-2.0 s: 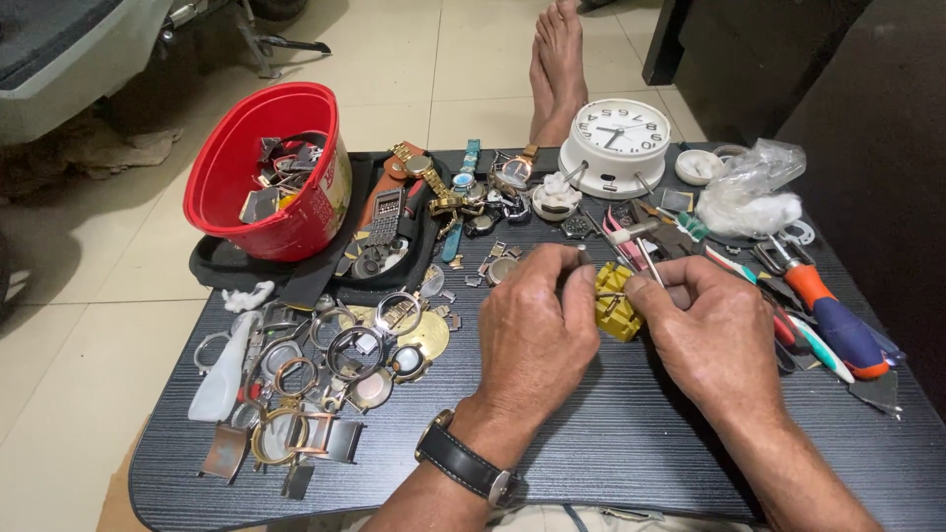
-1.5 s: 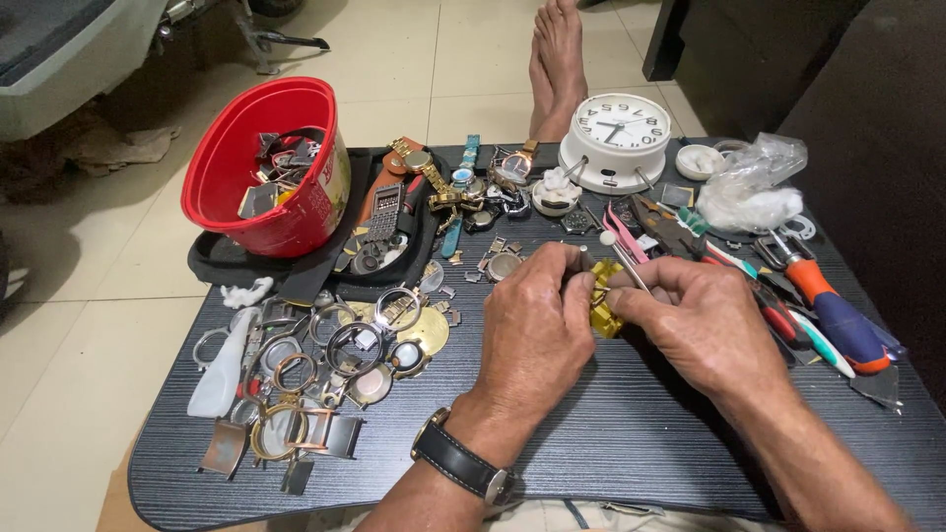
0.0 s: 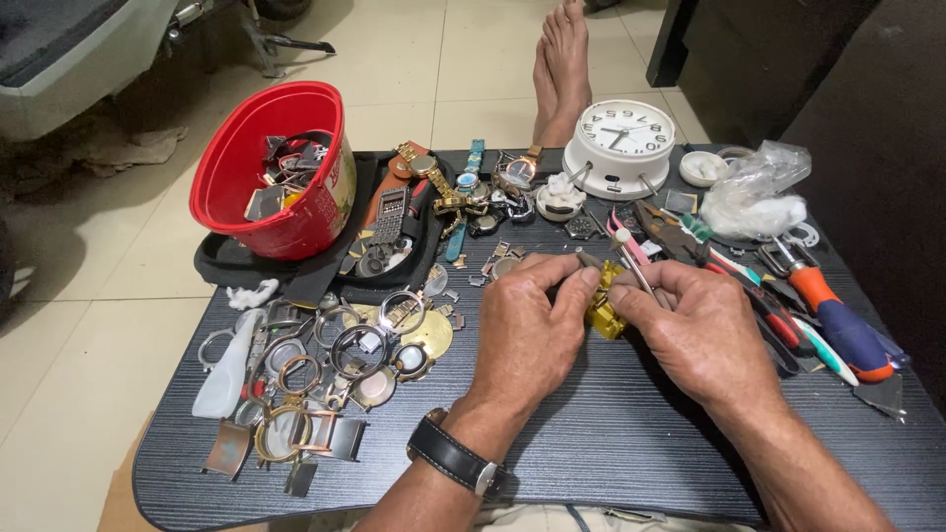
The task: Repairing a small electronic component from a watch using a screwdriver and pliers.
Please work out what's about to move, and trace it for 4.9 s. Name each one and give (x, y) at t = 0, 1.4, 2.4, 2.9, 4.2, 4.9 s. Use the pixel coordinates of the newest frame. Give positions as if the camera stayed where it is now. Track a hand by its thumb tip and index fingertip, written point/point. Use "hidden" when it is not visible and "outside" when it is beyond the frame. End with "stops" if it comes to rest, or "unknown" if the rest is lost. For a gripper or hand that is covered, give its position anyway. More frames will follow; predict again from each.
small watchmaker's hammer: (640, 276) (659, 254) (654, 255) (648, 258) (642, 268) (642, 265)
yellow plastic band holder block: (606, 301) (629, 298) (628, 296) (627, 297) (609, 314) (609, 314)
steel pin punch: (587, 259) (614, 263) (615, 259) (614, 259) (571, 239) (575, 238)
left hand: (587, 280)/(591, 275) (604, 282)/(610, 264) (600, 279)/(609, 267) (600, 280)/(612, 264) (582, 258)/(584, 263) (580, 263)/(590, 264)
right hand: (620, 298)/(620, 303) (689, 283)/(678, 257) (686, 278)/(679, 266) (670, 284)/(664, 272) (617, 296)/(613, 278) (621, 292)/(605, 296)

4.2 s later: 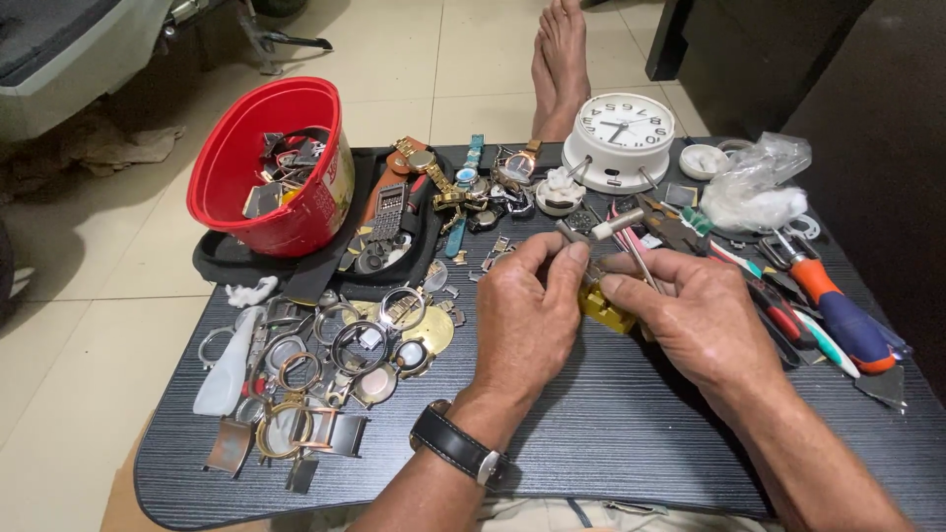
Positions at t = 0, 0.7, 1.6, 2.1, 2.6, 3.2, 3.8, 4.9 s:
small watchmaker's hammer: (640, 265) (640, 261) (640, 266) (637, 266) (633, 267) (647, 256) (653, 259) (658, 275)
yellow plastic band holder block: (606, 304) (606, 304) (606, 304) (606, 304) (606, 304) (606, 304) (606, 304) (592, 291)
steel pin punch: (569, 235) (573, 235) (568, 242) (566, 241) (565, 244) (582, 249) (540, 241) (513, 237)
metal watch band piece: (594, 275) (595, 276) (598, 291) (596, 293) (596, 294) (614, 270) (573, 271) (552, 260)
left hand: (580, 254)/(582, 259) (578, 260)/(588, 261) (591, 257)/(583, 286) (589, 257)/(583, 281) (597, 257)/(577, 295) (598, 266)/(601, 277) (561, 251)/(563, 265) (535, 242)/(542, 259)
right hand: (615, 293)/(611, 275) (619, 289)/(603, 293) (618, 290)/(610, 309) (616, 290)/(614, 316) (614, 293)/(612, 315) (626, 273)/(607, 284) (615, 277)/(610, 279) (609, 316)/(618, 277)

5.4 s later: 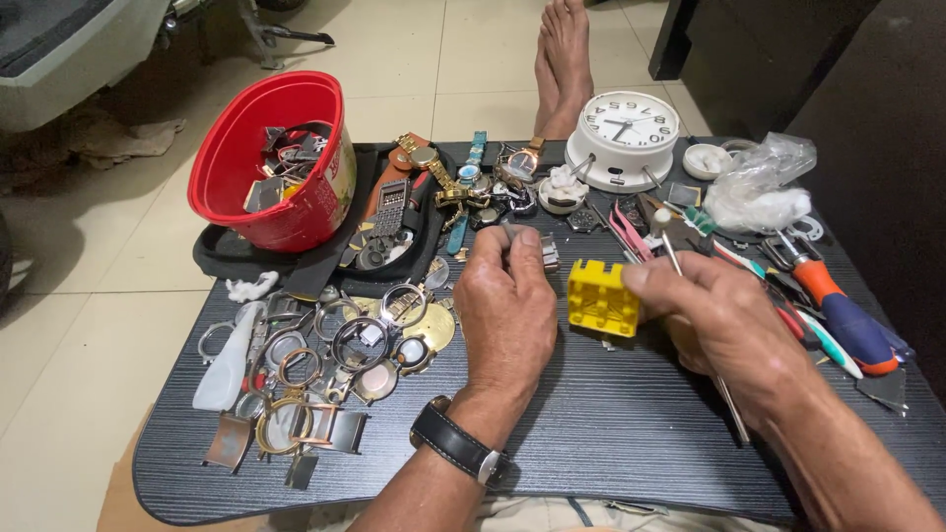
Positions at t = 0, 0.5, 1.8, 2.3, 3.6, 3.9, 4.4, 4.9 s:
small watchmaker's hammer: (677, 269) (667, 291) (682, 265) (661, 273) (653, 271) (647, 272) (652, 273) (657, 269)
yellow plastic band holder block: (603, 297) (606, 304) (619, 311) (611, 312) (604, 308) (600, 308) stops
steel pin punch: (508, 231) (544, 238) (568, 248) (564, 259) (550, 259) (548, 262) (535, 246) (540, 245)
metal watch band piece: (550, 253) (579, 270) (625, 274) (615, 292) (606, 293) (607, 299) (598, 301) (591, 299)
left hand: (531, 237)/(537, 245) (563, 250)/(568, 253) (608, 286)/(596, 296) (592, 301)/(586, 308) (580, 300)/(582, 302) (584, 297)/(578, 311) (556, 280)/(567, 247) (553, 266)/(549, 225)
right hand: (638, 278)/(635, 297) (617, 350)/(631, 289) (645, 286)/(637, 278) (640, 308)/(628, 293) (630, 307)/(624, 304) (630, 308)/(619, 301) (626, 300)/(621, 298) (614, 300)/(627, 294)

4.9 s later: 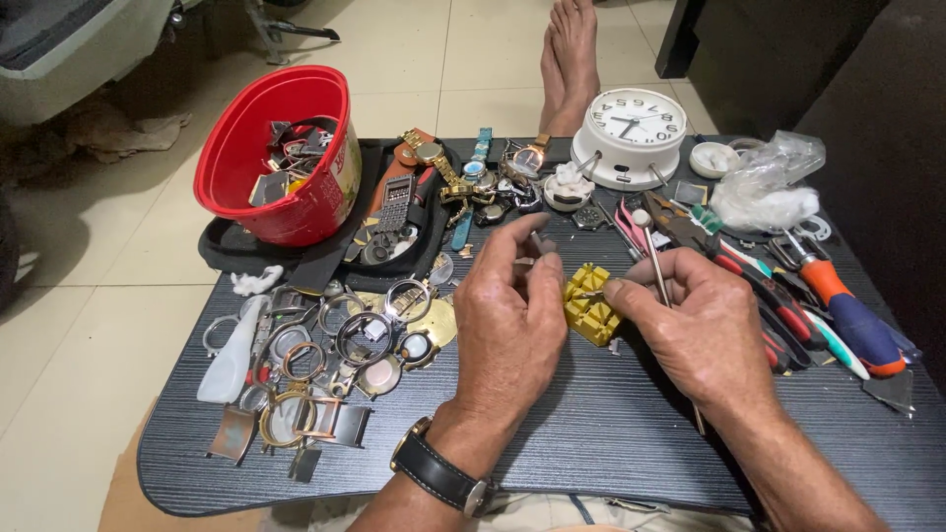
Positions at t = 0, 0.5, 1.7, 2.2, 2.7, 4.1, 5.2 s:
small watchmaker's hammer: (656, 266) (651, 264) (653, 266) (653, 266) (653, 266) (704, 237) (658, 298)
yellow plastic band holder block: (593, 303) (599, 307) (601, 308) (605, 310) (606, 311) (618, 305) (610, 301)
steel pin punch: (538, 241) (571, 258) (573, 257) (585, 260) (584, 256) (618, 261) (598, 253)
left hand: (551, 263)/(548, 222) (584, 276)/(579, 255) (585, 272)/(578, 252) (591, 275)/(591, 256) (592, 277)/(590, 257) (610, 282)/(613, 271) (592, 279)/(594, 262)
right hand: (613, 297)/(626, 291) (625, 292)/(620, 287) (626, 293)/(621, 287) (625, 291)/(621, 290) (626, 293)/(622, 289) (714, 266)/(702, 252) (632, 338)/(644, 343)

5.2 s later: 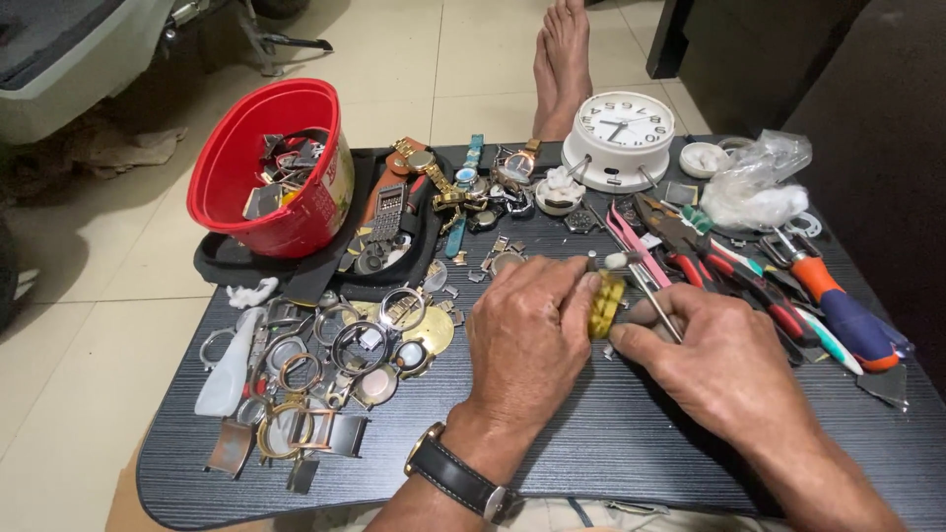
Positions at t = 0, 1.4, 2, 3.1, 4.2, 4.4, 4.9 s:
small watchmaker's hammer: (652, 300) (635, 266) (634, 266) (627, 256) stops
yellow plastic band holder block: (605, 304) (576, 291) stops
steel pin punch: (591, 257) (513, 247) (549, 247) (541, 249) (548, 251) (546, 251) (558, 250)
left hand: (586, 283)/(587, 266) (525, 266)/(501, 222) (561, 267)/(545, 237) (550, 267)/(546, 246) (557, 270)/(551, 250) (557, 267)/(551, 248) (562, 266)/(564, 245)
right hand: (627, 341)/(640, 345) (606, 296)/(615, 305) (599, 297)/(604, 281) (587, 286)/(596, 303) stops

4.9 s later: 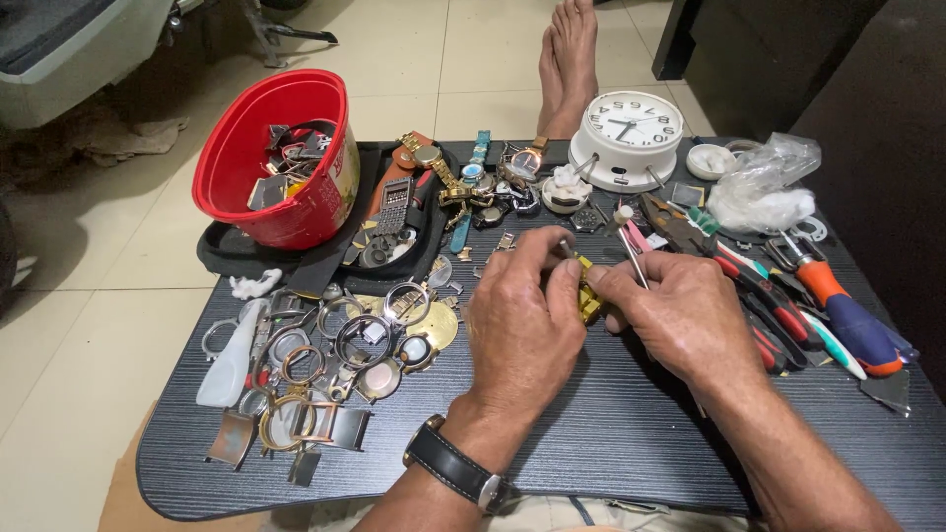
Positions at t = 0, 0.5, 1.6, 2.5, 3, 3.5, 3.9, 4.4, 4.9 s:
small watchmaker's hammer: (634, 259) (631, 252) (695, 198) (645, 255) (623, 265) (622, 264) (621, 263) (629, 258) (618, 250)
steel pin punch: (566, 248) (586, 249) (594, 250) (559, 238) (526, 244) stops
left hand: (570, 265)/(573, 243) (579, 268)/(590, 258) (584, 277)/(590, 261) (563, 261)/(569, 255) (557, 282)/(564, 276) (555, 277)/(568, 272) (554, 268)/(557, 263) (559, 271)/(561, 271) (569, 280)/(563, 262)
right hand: (590, 281)/(603, 302) (609, 272)/(612, 302) (701, 229)/(700, 197) (627, 275)/(623, 291) (601, 288)/(611, 293) (608, 293)/(610, 286) (604, 292)/(604, 289) (605, 291)/(606, 277) (591, 281)/(590, 265)

